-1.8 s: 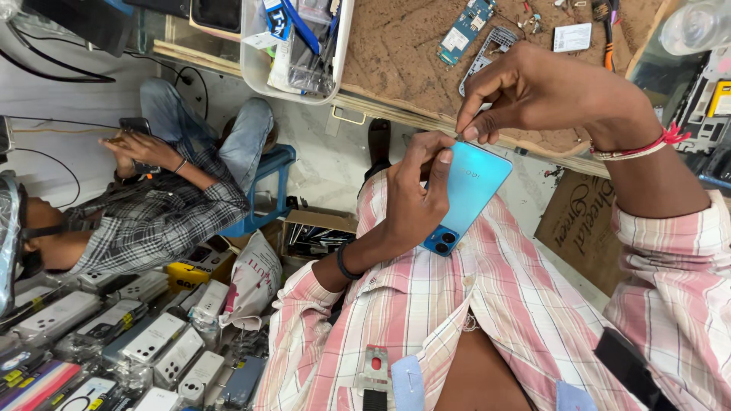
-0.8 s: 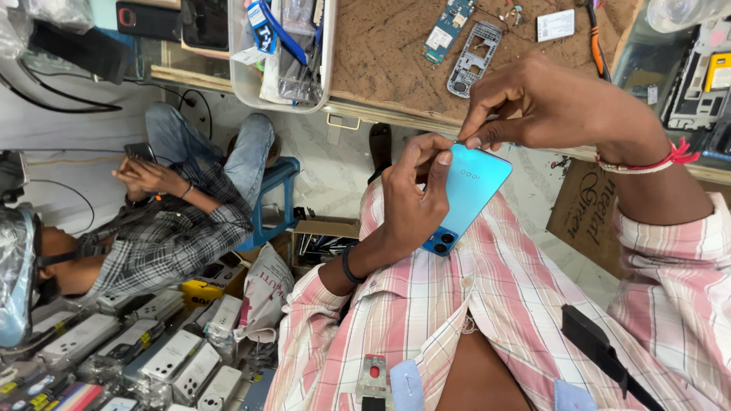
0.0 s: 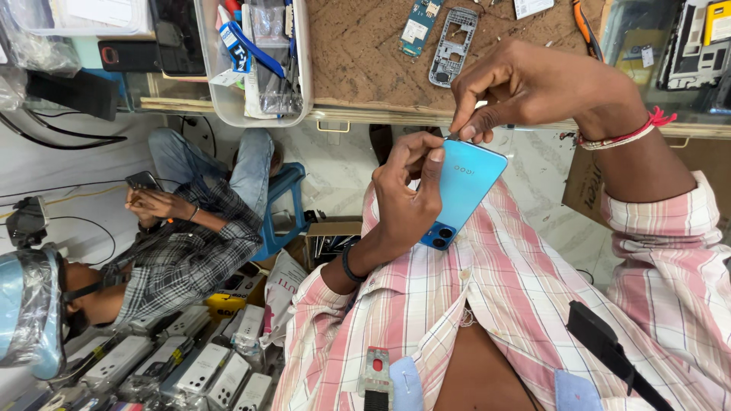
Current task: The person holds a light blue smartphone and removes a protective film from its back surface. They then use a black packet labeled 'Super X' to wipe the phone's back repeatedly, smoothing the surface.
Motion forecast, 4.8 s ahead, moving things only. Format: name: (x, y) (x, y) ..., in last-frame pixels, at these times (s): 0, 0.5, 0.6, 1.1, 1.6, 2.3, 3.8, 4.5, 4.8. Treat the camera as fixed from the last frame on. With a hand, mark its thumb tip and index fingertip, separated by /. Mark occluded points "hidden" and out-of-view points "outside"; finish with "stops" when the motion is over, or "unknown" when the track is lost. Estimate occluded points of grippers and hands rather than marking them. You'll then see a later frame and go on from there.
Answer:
light blue smartphone: (460, 194) (451, 192) (448, 193) (444, 192) (429, 196) (415, 189) (422, 193) (451, 183) (487, 182)
small thin metal blade: (452, 136) (448, 129) hidden hidden hidden (425, 145) (425, 130) (475, 98) (510, 95)
left hand: (441, 152)/(438, 142) (432, 147)/(431, 141) (429, 149)/(428, 144) (423, 150)/(422, 143) (408, 161)/(407, 156) (399, 162)/(402, 155) (400, 157)/(404, 150) (436, 138)/(441, 131) (473, 138)/(478, 130)
right hand: (472, 135)/(455, 131) (462, 126)/(449, 122) (475, 115)/(463, 112) (546, 65)/(555, 65) (505, 113)/(510, 97) (429, 149)/(422, 129) (412, 140)/(428, 135) (466, 112)/(474, 118) (501, 108)/(506, 116)

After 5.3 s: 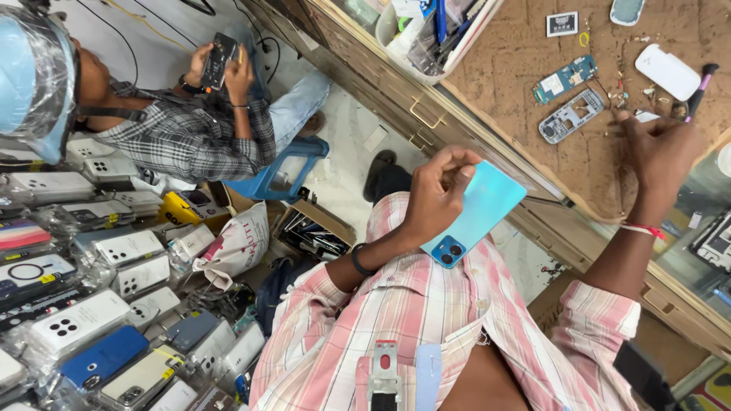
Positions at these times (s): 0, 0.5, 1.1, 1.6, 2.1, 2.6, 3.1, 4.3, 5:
light blue smartphone: (473, 212) (360, 185) (336, 152) (487, 179) (478, 167) (409, 146) (359, 141) (300, 259) (321, 294)
black Super X packet: hidden hidden (314, 38) (632, 126) (609, 154) (523, 129) (499, 153) (464, 296) (446, 293)
left hand: (471, 168)/(477, 163) (340, 144)/(341, 139) (317, 107)/(321, 102) (517, 134)/(524, 131) (519, 128)/(526, 124) (450, 108)/(461, 98) (394, 105)/(404, 100) (316, 225)/(324, 224) (344, 264)/(351, 262)
right hand: (633, 122)/(641, 143) (319, 24)/(324, 8) (335, 59)/(342, 49) (623, 133)/(651, 123) (614, 145)/(635, 144) (525, 122)/(549, 129) (491, 140)/(528, 148) (434, 296)/(451, 299) (423, 300)/(438, 302)

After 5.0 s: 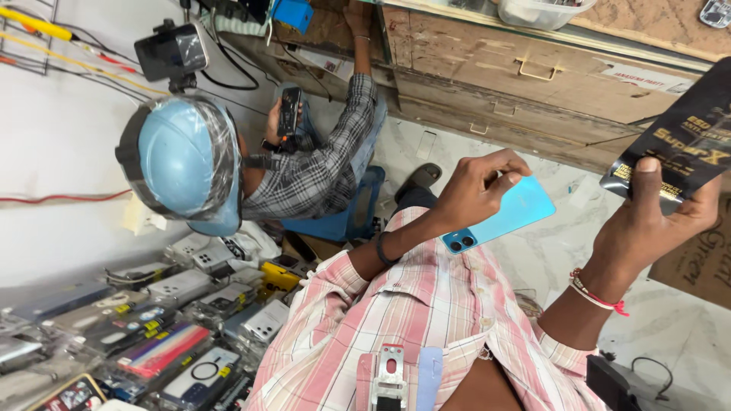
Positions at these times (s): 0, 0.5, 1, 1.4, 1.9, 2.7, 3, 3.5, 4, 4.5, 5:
light blue smartphone: (498, 217) (502, 171) (616, 101) (699, 69) outside (691, 77) (661, 101) (690, 96) (674, 105) outside (728, 51)
black Super X packet: (683, 139) (670, 118) outside outside outside outside outside outside outside outside outside
left hand: (518, 174)/(525, 171) (533, 126)/(542, 124) (645, 48)/(640, 53) (726, 12)/(704, 26) outside (721, 24)/(726, 21) (691, 65)/(701, 62) outside (729, 83)/outside outside outside
right hand: (650, 162)/(673, 155) (629, 115)/(648, 116) (691, 53)/(705, 47) outside outside (727, 46)/outside (721, 84)/outside outside outside outside outside

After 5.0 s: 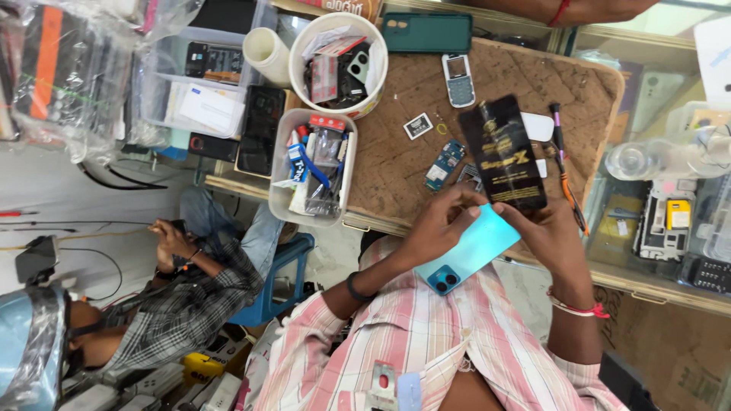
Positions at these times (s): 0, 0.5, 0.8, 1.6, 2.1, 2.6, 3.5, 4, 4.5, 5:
light blue smartphone: (467, 249) (465, 250) (456, 239) (450, 224) (448, 223) (450, 225) (449, 245) (433, 302) (424, 302) (443, 256)
black Super X packet: (503, 154) (505, 167) (500, 167) (513, 185) (534, 215) (534, 205) (524, 181) (490, 235) (483, 234) (521, 196)
left hand: (479, 210)/(483, 204) (475, 235)/(482, 206) (464, 225)/(472, 201) (461, 215)/(472, 199) (460, 216)/(471, 206) (459, 218)/(472, 206) (460, 224)/(470, 207) (444, 277)/(451, 264) (444, 286)/(447, 265) (465, 237)/(471, 220)
right hand: (500, 211)/(500, 209) (496, 214)/(501, 200) (492, 212)/(493, 207) (486, 213)/(486, 198) (491, 242)/(492, 230) (491, 236)/(496, 225) (493, 222)/(498, 220) (474, 275)/(477, 278) (467, 278)/(471, 275) (494, 242)/(497, 240)

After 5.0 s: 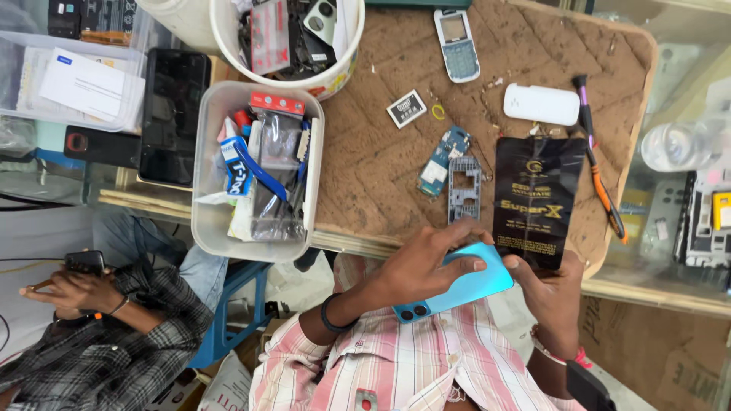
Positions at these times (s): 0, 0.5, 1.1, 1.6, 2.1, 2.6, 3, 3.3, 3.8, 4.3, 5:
light blue smartphone: (455, 284) (477, 238) (472, 229) (475, 222) (475, 208) (477, 206) (479, 221) (487, 287) (487, 363) (446, 375) (440, 368)
black Super X packet: (537, 201) (565, 163) (552, 163) (538, 171) (532, 191) (551, 202) (528, 218) (552, 248) (513, 244) (512, 279) (539, 300)
left hand: (484, 263)/(486, 236) (503, 216)/(508, 194) (497, 207)/(498, 186) (489, 205)/(492, 186) (480, 200)/(485, 183) (465, 216)/(483, 184) (477, 217)/(486, 192) (507, 268)/(512, 241) (512, 329)/(500, 298) (478, 344)/(477, 319) (478, 351)/(490, 333)
right hand: (506, 256)/(508, 252) (524, 215)/(528, 205) (515, 211)/(517, 204) (507, 215)/(506, 206) (501, 219)/(503, 205) (507, 220)/(517, 203) (508, 216)/(514, 206) (522, 252)/(526, 242) (514, 308)/(520, 308) (493, 331)/(492, 320) (494, 347)/(496, 329)

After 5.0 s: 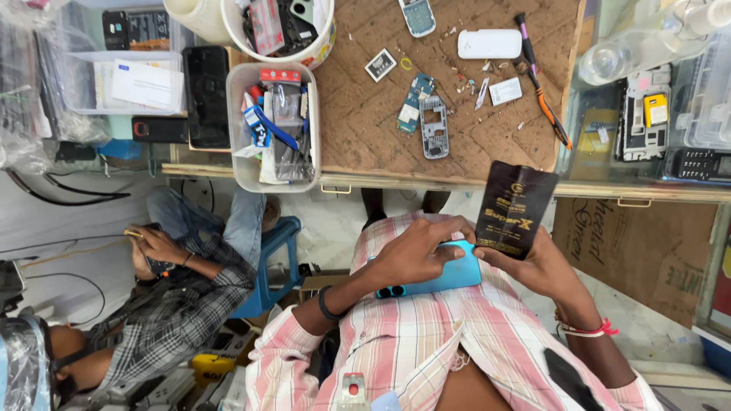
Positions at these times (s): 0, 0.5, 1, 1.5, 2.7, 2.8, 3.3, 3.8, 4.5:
light blue smartphone: (432, 274) (462, 242) (464, 232) (469, 211) (447, 227) (448, 228) (450, 234) (443, 225) (466, 228)
black Super X packet: (514, 209) (544, 196) (541, 186) (561, 164) (453, 137) (448, 135) (452, 140) (459, 157) (506, 160)
left hand: (462, 255)/(471, 239) (490, 231)/(499, 211) (487, 217)/(494, 200) (486, 180)/(484, 167) (445, 169)/(440, 175) (442, 170)/(440, 177) (442, 170)/(445, 183) (427, 165)/(454, 175) (460, 197)/(494, 214)
right hand: (479, 255)/(480, 240) (501, 239)/(505, 225) (502, 227)/(506, 211) (517, 199)/(526, 183) (470, 188)/(470, 180) (468, 185)/(471, 184) (479, 195)/(486, 181) (486, 192)/(476, 152) (522, 208)/(513, 188)

